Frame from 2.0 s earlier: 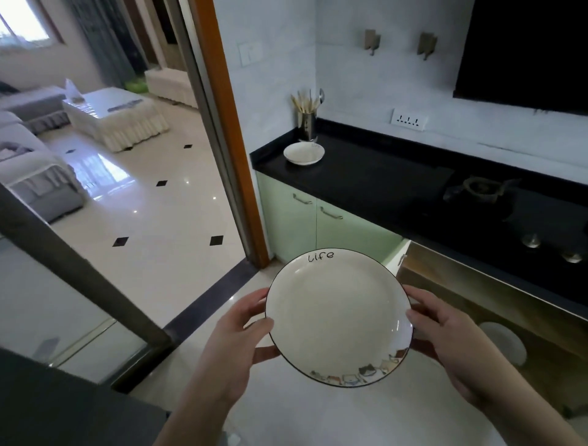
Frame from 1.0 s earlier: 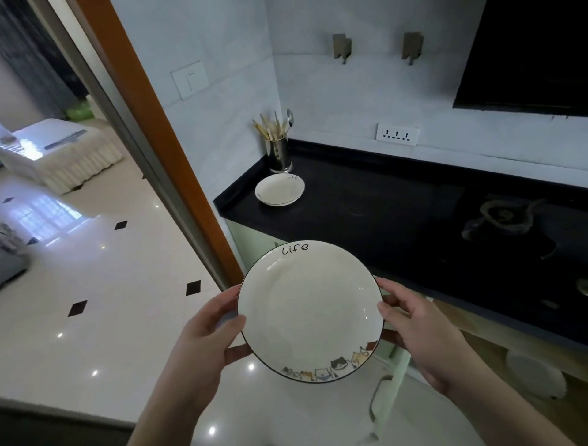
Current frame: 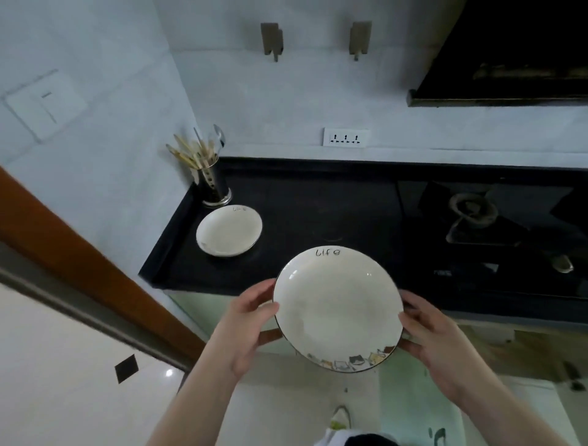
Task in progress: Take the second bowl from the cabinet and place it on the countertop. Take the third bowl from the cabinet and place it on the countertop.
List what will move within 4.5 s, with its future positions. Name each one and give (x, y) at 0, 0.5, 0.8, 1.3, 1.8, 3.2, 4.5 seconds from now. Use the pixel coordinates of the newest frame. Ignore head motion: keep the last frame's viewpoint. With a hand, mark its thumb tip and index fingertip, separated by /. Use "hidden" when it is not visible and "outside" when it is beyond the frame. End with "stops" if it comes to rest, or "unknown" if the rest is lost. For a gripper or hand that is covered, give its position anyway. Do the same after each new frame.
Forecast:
white bowl with cat print: (338, 308) (313, 256) (312, 243) (327, 239) (332, 238) (335, 232) (335, 232)
left hand: (278, 305)/(284, 280) (271, 262)/(271, 243) (277, 243)/(279, 228) (296, 234)/(296, 224) (300, 234)/(300, 224) (303, 231)/(298, 223) (356, 276)/(367, 251)
right hand: (398, 315)/(390, 294) (360, 259)/(353, 244) (352, 248)/(349, 237) (357, 248)/(363, 241) (361, 247)/(365, 239) (375, 239)/(379, 241) (434, 344)/(461, 329)

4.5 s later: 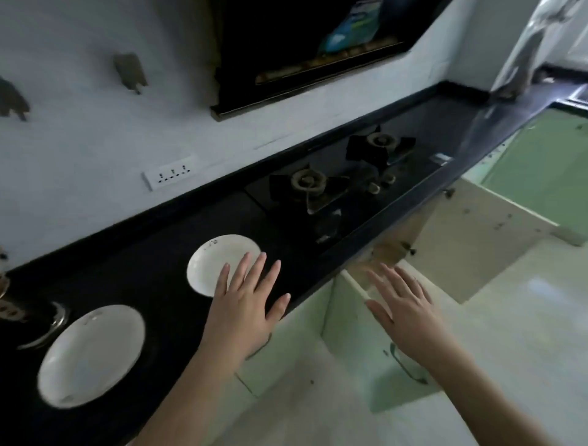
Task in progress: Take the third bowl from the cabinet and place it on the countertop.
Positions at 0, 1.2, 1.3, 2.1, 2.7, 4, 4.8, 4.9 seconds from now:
left hand: (286, 294)/(275, 264) outside outside outside (535, 263)/(491, 247) (417, 266)/(394, 264) (372, 290)/(356, 287) (367, 291)/(350, 288)
right hand: (368, 297)/(370, 272) outside outside outside (570, 241)/(544, 228) (426, 250)/(408, 242) (375, 278)/(362, 272) (370, 278)/(358, 272)

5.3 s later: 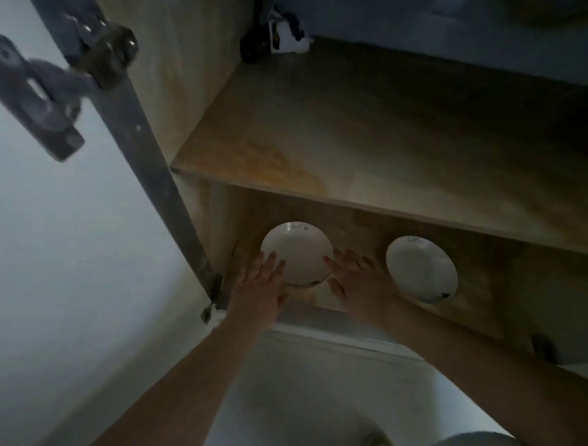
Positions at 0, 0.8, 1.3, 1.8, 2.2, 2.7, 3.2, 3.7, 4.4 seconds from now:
white bowl with cat print: (297, 254) (297, 254) (299, 265) (298, 269) (300, 284) (294, 283) (309, 362) hidden hidden
left hand: (288, 293)/(283, 257) (269, 295)/(273, 267) (279, 289)/(275, 285) (247, 244)/(266, 247) (249, 257)/(268, 272) (255, 268)/(264, 272) (227, 344)/(252, 340) unknown
right hand: (329, 278)/(325, 255) (317, 293)/(319, 272) (319, 291)/(321, 286) (342, 251)/(335, 253) (346, 255)/(329, 273) (335, 261)/(322, 274) (368, 329)/(354, 333) unknown

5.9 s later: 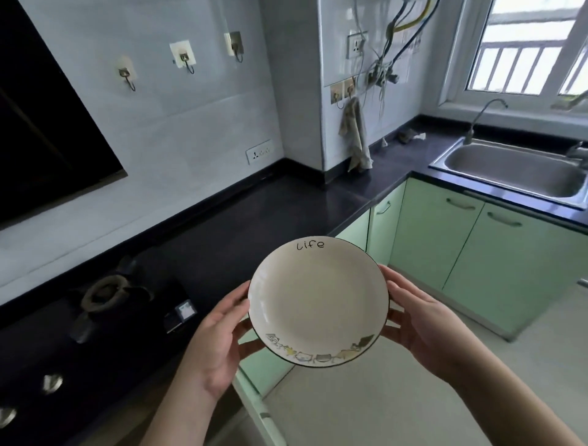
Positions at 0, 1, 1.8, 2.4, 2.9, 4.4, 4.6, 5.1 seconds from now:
white bowl with cat print: (318, 301) (304, 228) (231, 244) (229, 246) (226, 246) (217, 247) stops
left hand: (250, 301)/(257, 282) (264, 243)/(262, 233) (200, 259)/(197, 250) (203, 262)/(198, 257) (201, 263)/(196, 260) (204, 267)/(191, 263) (210, 269)/(193, 266) (275, 264)/(256, 259)
right hand: (385, 286)/(369, 270) (332, 206)/(322, 202) (254, 229)/(248, 226) (248, 230)/(242, 228) (245, 231)/(238, 228) (257, 233)/(258, 237) (259, 236)/(258, 235) (321, 239)/(312, 229)

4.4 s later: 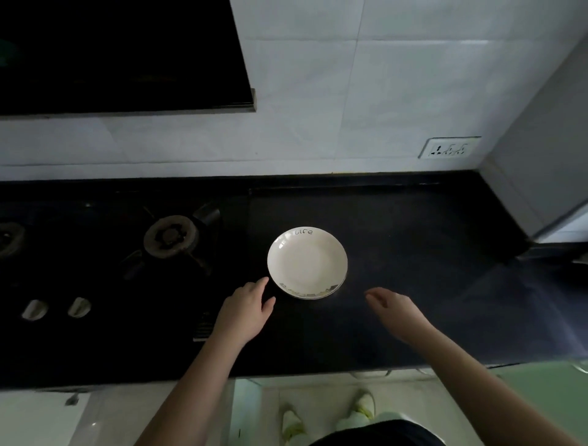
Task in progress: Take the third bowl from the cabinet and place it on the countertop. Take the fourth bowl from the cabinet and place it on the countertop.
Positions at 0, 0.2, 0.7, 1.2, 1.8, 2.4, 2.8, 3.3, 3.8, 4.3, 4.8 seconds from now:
left hand: (273, 294)/(264, 272) (276, 314)/(261, 286) (363, 413)/(342, 368) outside unknown
right hand: (367, 295)/(364, 294) (367, 315)/(366, 300) (473, 430)/(463, 382) outside outside outside outside outside outside (71, 441)/(108, 400) (122, 410)/(145, 384)

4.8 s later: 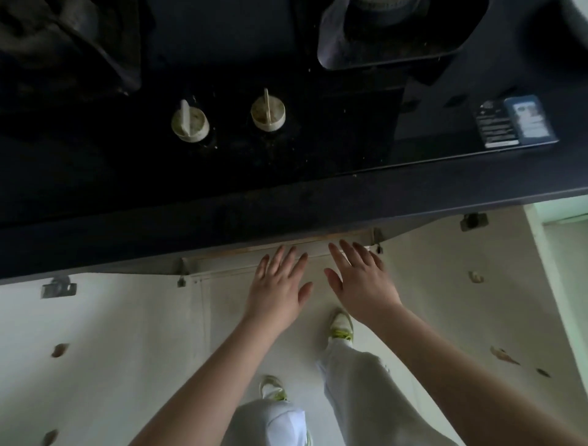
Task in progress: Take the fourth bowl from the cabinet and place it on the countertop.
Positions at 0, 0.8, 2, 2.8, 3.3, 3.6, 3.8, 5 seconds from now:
white bowl with cat print: (314, 207) (314, 207) (310, 210) (309, 222) (301, 231) (297, 243) (293, 257) outside
left hand: (311, 280)/(303, 250) (300, 249)/(297, 230) (304, 238)/(303, 225) (282, 218)/(290, 217) (261, 222)/(278, 223) (253, 237)/(273, 238) (251, 254)/(267, 254) unknown
right hand: (325, 268)/(332, 240) (324, 241)/(326, 224) (317, 235)/(316, 228) (334, 214)/(325, 214) (330, 220)/(322, 220) (327, 229)/(317, 230) (325, 240)/(315, 244) unknown

